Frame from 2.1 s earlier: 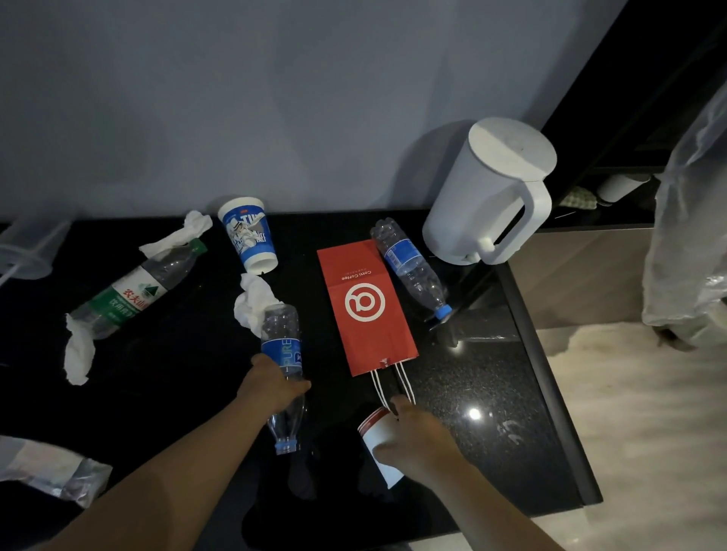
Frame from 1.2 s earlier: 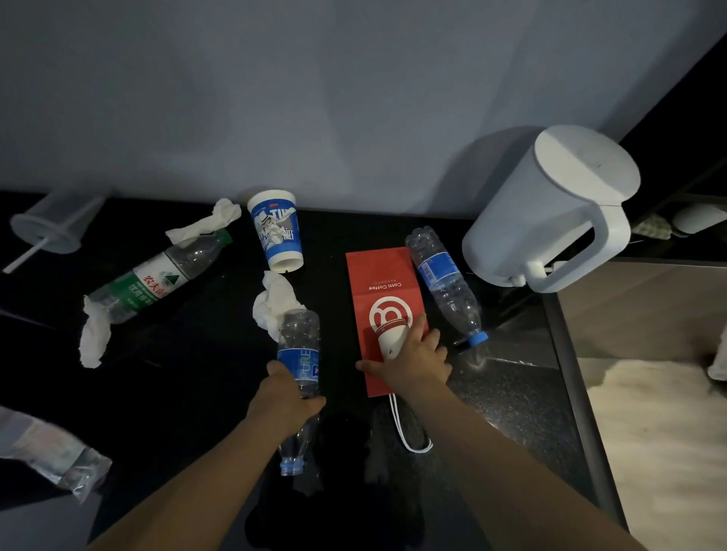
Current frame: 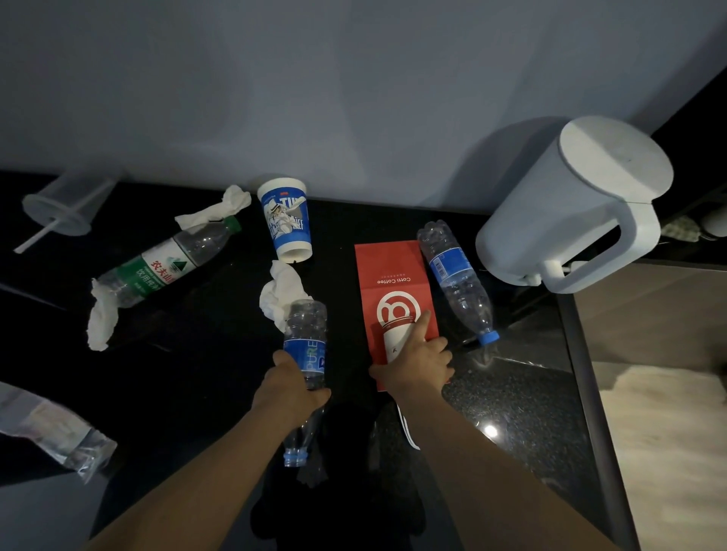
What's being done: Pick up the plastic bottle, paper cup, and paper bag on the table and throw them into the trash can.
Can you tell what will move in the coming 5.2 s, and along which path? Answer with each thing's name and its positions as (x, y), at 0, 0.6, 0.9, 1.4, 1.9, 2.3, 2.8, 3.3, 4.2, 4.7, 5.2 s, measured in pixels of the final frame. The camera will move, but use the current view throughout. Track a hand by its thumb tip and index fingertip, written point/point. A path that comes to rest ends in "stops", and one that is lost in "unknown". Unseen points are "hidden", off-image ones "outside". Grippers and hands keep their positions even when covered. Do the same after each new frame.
clear plastic bottle with blue label: (304, 373) (304, 371) (305, 371) (305, 371) (305, 370) (312, 367) (331, 321) (383, 225) hidden hidden hidden
white paper cup with red rim: (399, 342) (398, 340) (402, 338) (397, 341) (401, 338) (421, 332) (476, 313) (682, 320) hidden hidden hidden
red paper bag: (396, 310) (396, 310) (397, 308) (394, 310) (393, 308) (407, 299) (456, 256) (658, 164) hidden hidden hidden
left hand: (330, 392)/(292, 359) (331, 391)/(293, 360) (330, 389)/(292, 358) (331, 389)/(291, 358) (330, 388)/(293, 360) (333, 389)/(301, 358) (367, 342)/(329, 303) (428, 268)/(382, 185) unknown
right hand: (369, 370)/(432, 312) (369, 367)/(429, 313) (376, 363)/(432, 312) (372, 372)/(429, 311) (377, 368)/(425, 308) (394, 359)/(435, 305) (438, 330)/(490, 276) (561, 331)/outside unknown

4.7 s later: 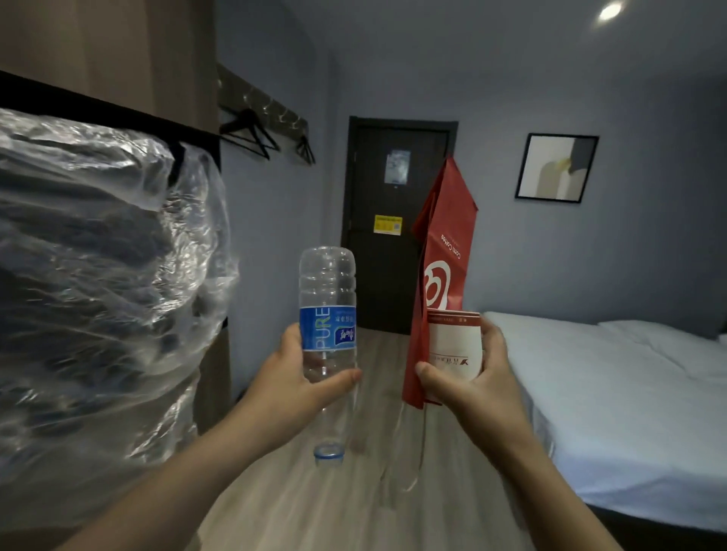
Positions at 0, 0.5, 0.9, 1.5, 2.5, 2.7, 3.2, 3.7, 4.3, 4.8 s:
clear plastic bottle with blue label: (328, 350) (329, 293) (336, 292) (337, 282) (328, 267) (329, 262) (326, 263) (325, 267) (321, 291) (317, 313)
white paper cup with red rim: (453, 344) (412, 275) (401, 266) (393, 255) (368, 246) (367, 243) (361, 242) (357, 243) (351, 260) (346, 278)
red paper bag: (441, 281) (403, 236) (393, 237) (387, 234) (364, 231) (363, 229) (356, 230) (353, 233) (347, 251) (342, 271)
left hand: (358, 373)/(328, 334) (345, 289)/(327, 269) (351, 285)/(336, 272) (355, 271)/(343, 262) (339, 256)/(332, 249) (340, 252)/(334, 244) (335, 251)/(328, 247) (335, 253)/(328, 251) (330, 275)/(327, 273) (324, 296)/(318, 299)
right hand: (410, 365)/(462, 307) (388, 285)/(418, 257) (383, 273)/(406, 252) (383, 262)/(396, 245) (361, 250)/(370, 240) (360, 247)/(368, 238) (355, 246)/(361, 239) (352, 247)/(358, 241) (348, 264)/(351, 259) (343, 282)/(347, 279)

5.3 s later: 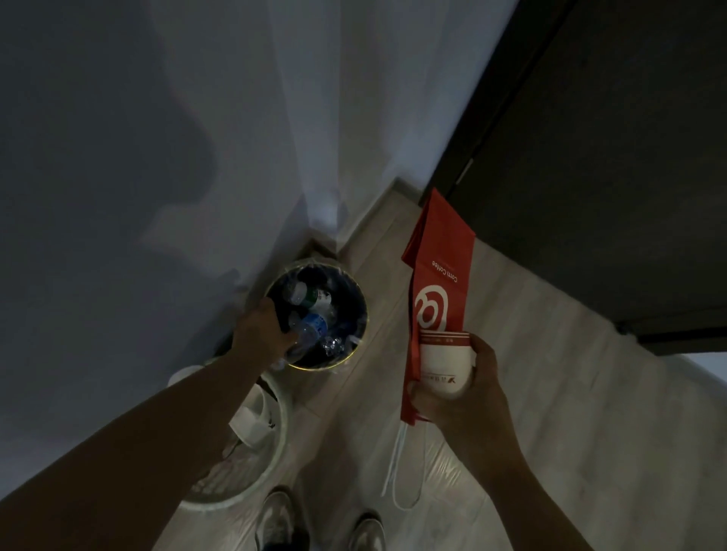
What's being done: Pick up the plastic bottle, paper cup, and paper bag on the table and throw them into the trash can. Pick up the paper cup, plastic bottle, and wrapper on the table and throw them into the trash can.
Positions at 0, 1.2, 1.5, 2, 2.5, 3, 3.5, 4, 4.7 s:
clear plastic bottle with blue label: (308, 333) (283, 324) (283, 324) (283, 324) (283, 324) (283, 324) (283, 324) hidden hidden
white paper cup with red rim: (445, 364) (235, 480) (242, 483) (234, 469) (245, 435) (254, 413) (254, 413) hidden hidden
red paper bag: (435, 304) (224, 451) (230, 440) (220, 442) (219, 451) (219, 451) (219, 451) hidden hidden
left hand: (298, 330)/(272, 307) (127, 534)/(119, 514) (117, 534)/(110, 515) (138, 491)/(131, 502) (171, 504)/(159, 496) (100, 518)/(93, 510) outside unknown
right hand: (403, 391)/(452, 333) (194, 520)/(243, 474) (198, 487)/(245, 469) (210, 450)/(237, 451) (237, 440)/(269, 424) (233, 499)/(241, 463) outside unknown

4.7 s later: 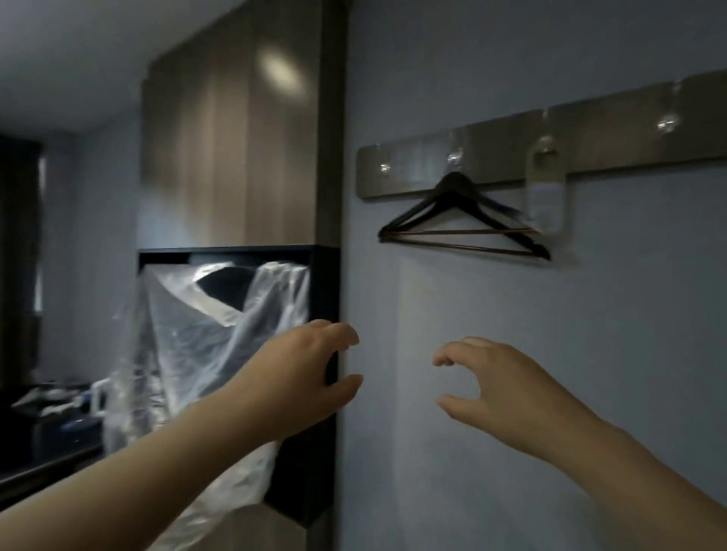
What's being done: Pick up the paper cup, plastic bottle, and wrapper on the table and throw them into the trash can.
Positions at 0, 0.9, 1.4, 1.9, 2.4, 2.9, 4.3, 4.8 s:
left hand: (367, 373)/(367, 334) outside outside outside outside outside outside (3, 361)/(14, 357)
right hand: (432, 391)/(424, 356) (110, 367)/(107, 341) (40, 374)/(39, 354) outside outside outside outside/(3, 356) (19, 370)/(32, 366)

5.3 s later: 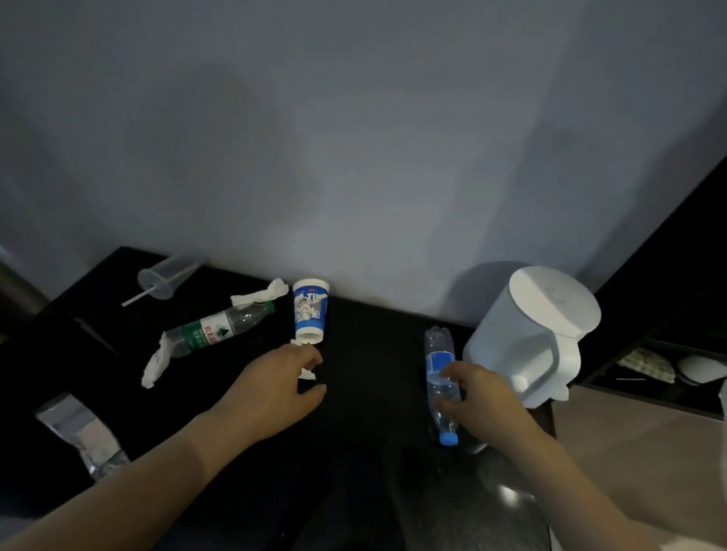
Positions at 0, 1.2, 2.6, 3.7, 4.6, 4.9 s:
clear plastic bottle with blue label: (442, 381) (400, 369) (400, 370) (402, 354) hidden hidden
blue and white paper cup: (310, 310) (310, 310) (315, 307) (324, 313) (666, 380) hidden
crumpled white tissue: (304, 367) (297, 361) (313, 295) (307, 305) (559, 303) hidden
left hand: (329, 385)/(328, 354) (299, 374)/(293, 348) (324, 305)/(305, 290) (329, 323)/(309, 305) (629, 454)/(619, 348) unknown
right hand: (434, 398)/(437, 369) (384, 373)/(417, 342) (384, 371)/(418, 346) (381, 336)/(419, 317) unknown

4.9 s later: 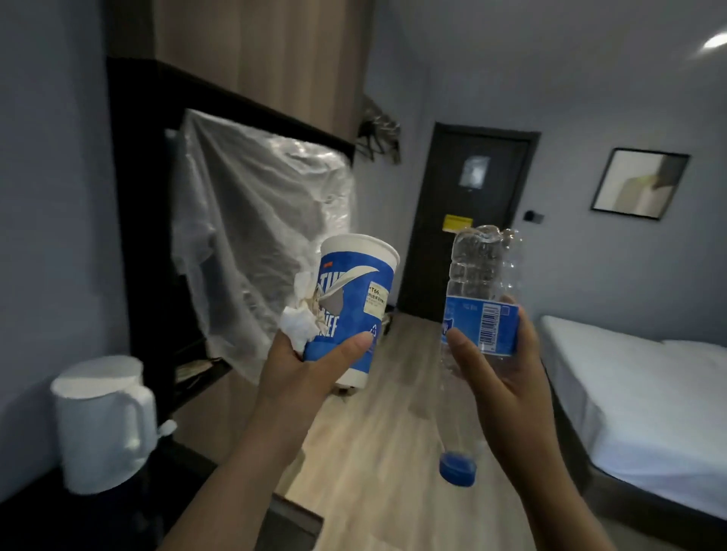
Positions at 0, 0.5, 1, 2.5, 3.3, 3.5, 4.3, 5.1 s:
clear plastic bottle with blue label: (477, 349) outside (687, 318) (526, 243) (503, 237) (489, 235) (448, 238) (426, 246)
blue and white paper cup: (350, 309) (707, 364) (578, 289) (495, 237) (481, 232) (466, 230) (424, 239) (402, 252)
crumpled white tissue: (301, 315) (646, 355) (548, 285) (484, 237) (473, 232) (460, 230) (420, 240) (399, 252)
left hand: (371, 346)/(347, 312) outside/(694, 358) (599, 312)/(570, 286) (500, 243)/(487, 238) (485, 238)/(474, 233) (471, 237)/(461, 231) (426, 243)/(419, 240) (404, 255)/(399, 254)
right hand: (454, 334)/(487, 288) outside (675, 306)/(720, 284) (521, 239)/(533, 232) (501, 234)/(506, 229) (485, 232)/(491, 228) (445, 235)/(447, 233) (423, 243)/(424, 243)

